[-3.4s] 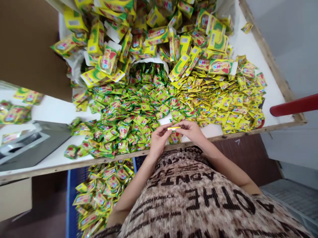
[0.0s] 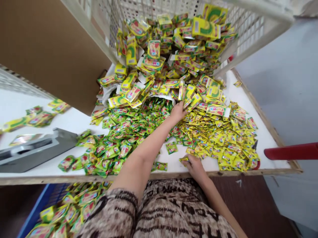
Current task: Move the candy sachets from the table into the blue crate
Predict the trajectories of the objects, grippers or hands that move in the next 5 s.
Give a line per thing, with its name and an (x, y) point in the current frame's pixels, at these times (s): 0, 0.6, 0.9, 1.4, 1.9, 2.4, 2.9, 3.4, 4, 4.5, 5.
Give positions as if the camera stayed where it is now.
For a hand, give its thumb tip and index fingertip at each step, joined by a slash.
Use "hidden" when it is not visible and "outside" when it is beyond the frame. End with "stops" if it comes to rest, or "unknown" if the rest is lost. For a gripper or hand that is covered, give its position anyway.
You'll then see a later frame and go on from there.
yellow-green candy carton: (186, 102) (170, 151) (173, 162) (171, 161) (174, 162) (174, 164) (176, 162) (177, 165) (118, 205) hidden hidden
yellow candy sachet: (185, 159) (183, 154) (186, 150) (174, 155) hidden hidden hidden hidden hidden hidden hidden
yellow candy sachet: hidden hidden hidden hidden hidden hidden hidden hidden hidden (172, 147) (171, 164)
left hand: (186, 112)/(184, 102) (171, 153)/(173, 146) (179, 160)/(175, 150) (178, 164)/(175, 162) (179, 165)/(178, 159) (175, 160)/(176, 156) (175, 155)/(175, 150) (174, 164)/(177, 159) (124, 196)/(130, 188) unknown
right hand: (184, 162)/(183, 161) (182, 152)/(182, 149) (185, 151)/(186, 147) (176, 159)/(173, 157) (178, 159)/(178, 162) (177, 159)/(177, 157) (176, 154)/(176, 154) (181, 161)/(178, 158) (210, 150)/(207, 147) (169, 154)/(171, 148) (171, 166)/(169, 165)

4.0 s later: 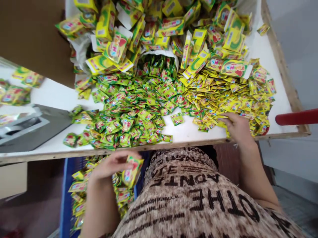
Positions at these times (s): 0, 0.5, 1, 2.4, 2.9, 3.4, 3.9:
yellow candy sachet: hidden (177, 118) (177, 134) (188, 120) hidden hidden hidden
right hand: (220, 118)/(216, 115) (175, 125)/(176, 119) (178, 136)/(176, 135) (189, 120)/(186, 116) (191, 126)/(190, 125) (187, 124)/(185, 122) (189, 127)/(187, 126)

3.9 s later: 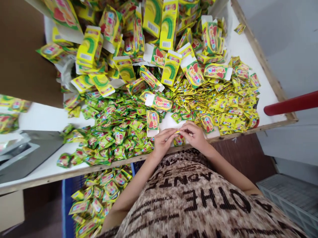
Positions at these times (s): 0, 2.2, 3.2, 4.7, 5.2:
yellow-green candy carton: (153, 122) (153, 122) (153, 121) (172, 128) (167, 125)
yellow candy sachet: hidden (182, 124) (170, 127) (178, 121) (166, 120)
left hand: (177, 136)/(179, 131) (111, 159)/(112, 154) (144, 133)/(157, 123) (177, 128)/(173, 124) (172, 129)/(166, 125)
right hand: (181, 131)/(179, 131) (184, 124)/(180, 122) (172, 131)/(169, 130) (175, 124)/(172, 124) (169, 122)/(163, 121)

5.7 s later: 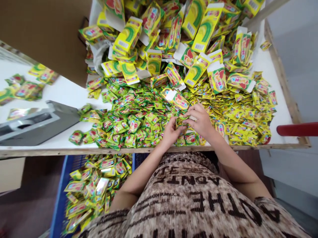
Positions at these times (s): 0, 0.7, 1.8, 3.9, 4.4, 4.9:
yellow-green candy carton: (181, 124) (183, 123) (182, 128) (110, 179) (109, 184) (109, 184)
yellow candy sachet: hidden hidden hidden (191, 123) (202, 126) (202, 126)
left hand: (187, 127)/(182, 120) (187, 131)/(184, 122) (185, 131)/(185, 126) (117, 172)/(114, 173) (190, 139)/(189, 136) (183, 122)/(182, 118)
right hand: (184, 119)/(184, 119) (185, 128)/(186, 126) (182, 134)/(183, 131) (188, 124)/(194, 120) (201, 130)/(203, 125) (201, 133)/(201, 123)

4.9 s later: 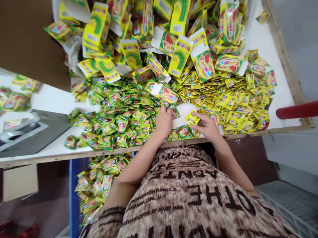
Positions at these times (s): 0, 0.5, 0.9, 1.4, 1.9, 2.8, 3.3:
yellow-green candy carton: (166, 94) (166, 94) (166, 94) (166, 94) (171, 117) (181, 126) (180, 126)
yellow candy sachet: (192, 118) (188, 117) (182, 115) (183, 113) (191, 105) (181, 118) hidden
left hand: (173, 116)/(172, 112) (175, 122)/(174, 117) (176, 113)/(177, 112) (174, 111)/(167, 101) (167, 115)/(166, 116) (185, 125)/(183, 121) (178, 123)/(181, 118)
right hand: (191, 126)/(191, 115) (185, 118)/(186, 116) (178, 118)/(180, 114) (180, 115)/(181, 114) (187, 110)/(188, 108) (185, 119)/(184, 121) (181, 123)/(180, 121)

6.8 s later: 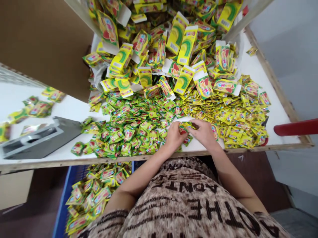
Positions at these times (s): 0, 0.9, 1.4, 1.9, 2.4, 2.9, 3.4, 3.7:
yellow-green candy carton: (184, 134) (178, 136) (176, 139) (174, 137) (176, 141) (128, 182) hidden hidden
yellow candy sachet: hidden hidden hidden hidden hidden (191, 127) (191, 129) (178, 134)
left hand: (186, 132)/(182, 126) (183, 137)/(179, 132) (176, 134)/(178, 131) (174, 131)/(174, 126) (176, 137)/(178, 132) (132, 174)/(137, 172) unknown
right hand: (188, 127)/(186, 123) (180, 135)/(179, 133) (180, 133)/(180, 132) (176, 130)/(176, 129) (187, 136)/(181, 132) (192, 130)/(188, 127) (189, 131)/(192, 126) (175, 135)/(180, 132)

